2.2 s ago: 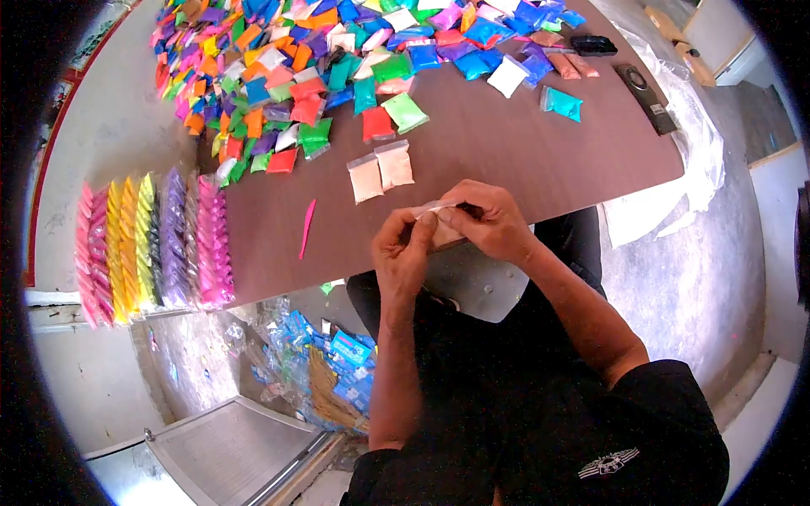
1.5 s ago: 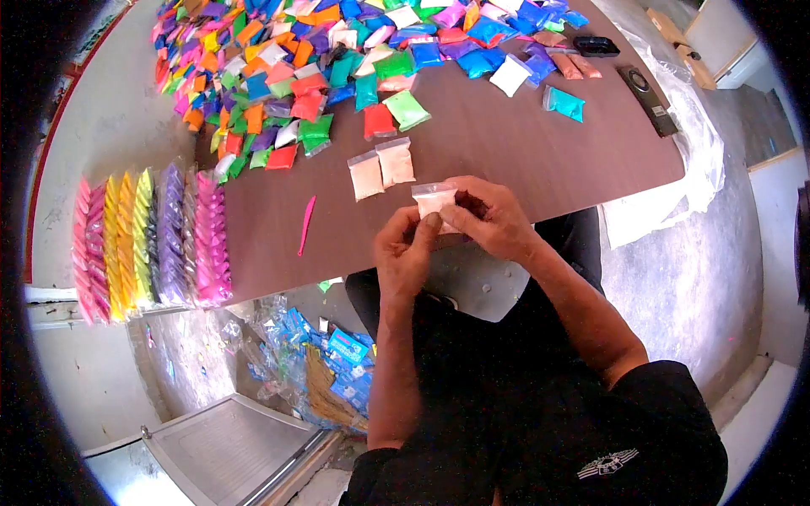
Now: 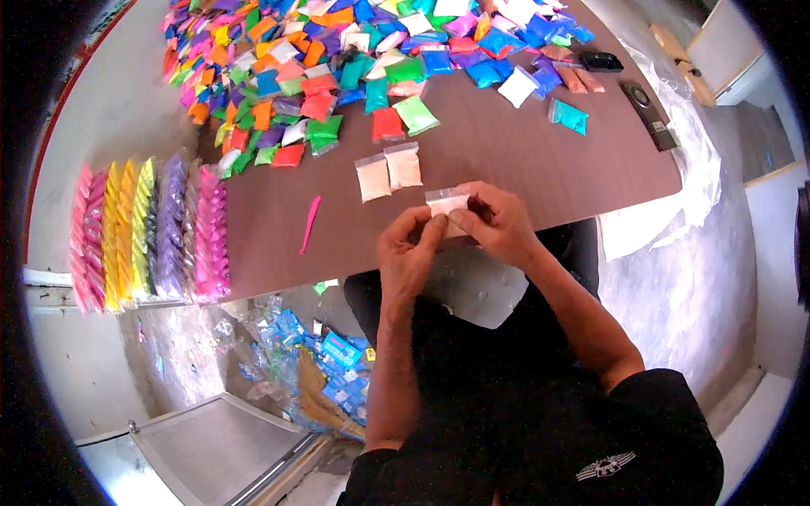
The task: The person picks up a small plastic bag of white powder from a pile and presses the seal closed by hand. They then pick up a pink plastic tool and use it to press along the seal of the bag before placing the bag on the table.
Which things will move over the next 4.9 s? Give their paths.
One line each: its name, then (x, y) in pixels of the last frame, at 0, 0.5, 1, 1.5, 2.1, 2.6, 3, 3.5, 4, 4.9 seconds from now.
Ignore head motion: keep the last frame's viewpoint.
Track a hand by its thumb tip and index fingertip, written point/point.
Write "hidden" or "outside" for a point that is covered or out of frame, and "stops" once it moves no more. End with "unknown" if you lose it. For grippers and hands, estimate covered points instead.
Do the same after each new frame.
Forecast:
left hand: (441, 219)/(440, 216) (439, 217)/(442, 215) (429, 214)/(434, 211) (437, 218)/(439, 210) (444, 214)/(437, 214) (447, 208)/(441, 207) (448, 202)/(445, 204) (442, 205)/(441, 207) (444, 212)/(443, 218) (437, 208)/(438, 204)
right hand: (458, 214)/(456, 201) (458, 215)/(456, 203) (457, 208)/(451, 203) (465, 194)/(458, 189) (459, 190)/(458, 201) (463, 192)/(462, 191) (461, 190)/(457, 190) (462, 196)/(456, 194) (459, 201)/(451, 198) (455, 201)/(453, 195)

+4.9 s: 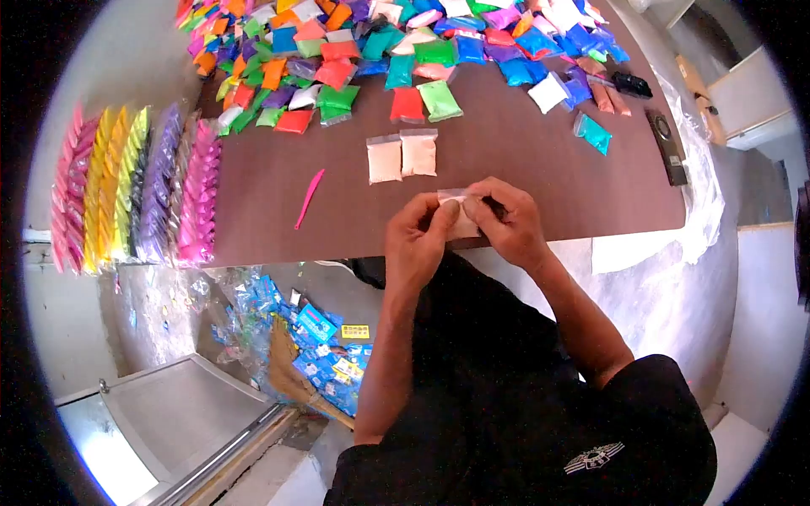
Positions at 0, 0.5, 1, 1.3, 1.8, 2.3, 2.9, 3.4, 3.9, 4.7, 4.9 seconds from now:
small zip bag of pale peach powder: (459, 213) (464, 204) (468, 197) (460, 197) (464, 196) (464, 201) (462, 207) (458, 211) (459, 218) (466, 201) (461, 200)
left hand: (451, 204)/(451, 200) (460, 210)/(458, 204) (464, 211)/(459, 202) (458, 208)/(454, 197) (460, 210)/(455, 199) (456, 210)/(455, 202) (456, 209)/(451, 204) (453, 209)/(449, 206) (452, 211)/(450, 206) (465, 213)/(460, 208) (459, 211)/(453, 203)

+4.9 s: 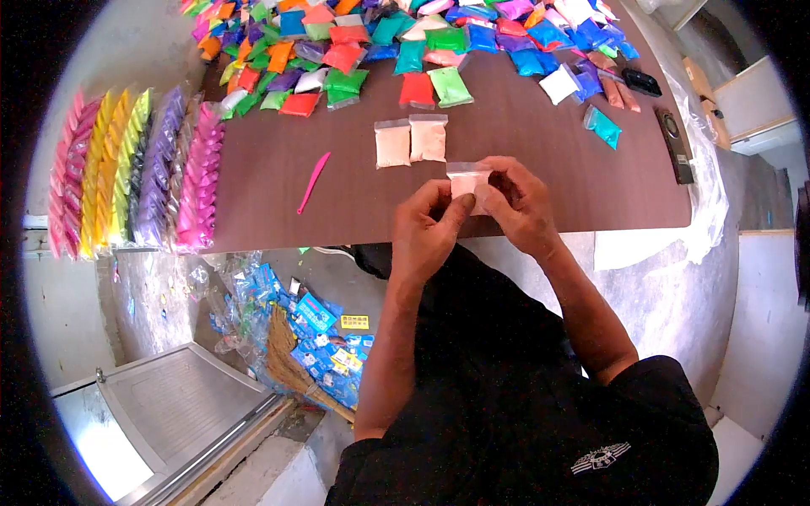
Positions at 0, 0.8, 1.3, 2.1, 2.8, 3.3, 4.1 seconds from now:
small zip bag of pale peach powder: (471, 187) (469, 176) (469, 183) (467, 196) (516, 101) (535, 70) (530, 64)
left hand: (469, 198)/(463, 190) (468, 193)/(464, 185) (466, 194)/(461, 189) (459, 193)/(458, 190) (506, 90)/(507, 95) (527, 55)/(526, 64) (530, 56)/(525, 69)
right hand: (485, 185)/(483, 169) (477, 188)/(477, 173) (480, 190)/(478, 176) (477, 196)/(474, 183) (521, 97)/(516, 97) (541, 61)/(532, 68) (539, 58)/(531, 64)

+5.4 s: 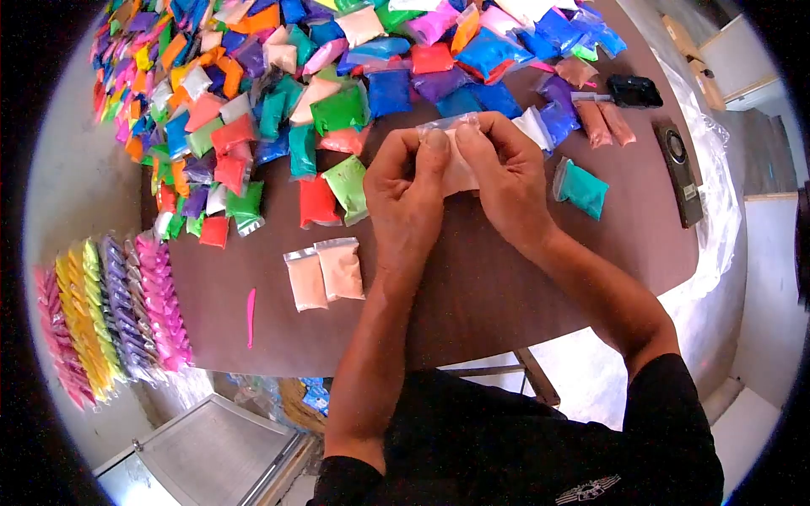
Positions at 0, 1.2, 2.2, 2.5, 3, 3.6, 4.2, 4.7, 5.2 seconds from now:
small zip bag of pale peach powder: (453, 154) (453, 138) (460, 126) (457, 132) (448, 135) (448, 144) (454, 152) (452, 153) (450, 141)
right hand: (467, 126)/(455, 137) (465, 121)/(455, 130) (479, 111)/(462, 124) (475, 118)/(461, 127) (471, 126)/(455, 127) (466, 126)/(453, 131) (467, 128)/(456, 137) (465, 130)/(459, 141) (472, 119)/(461, 124)

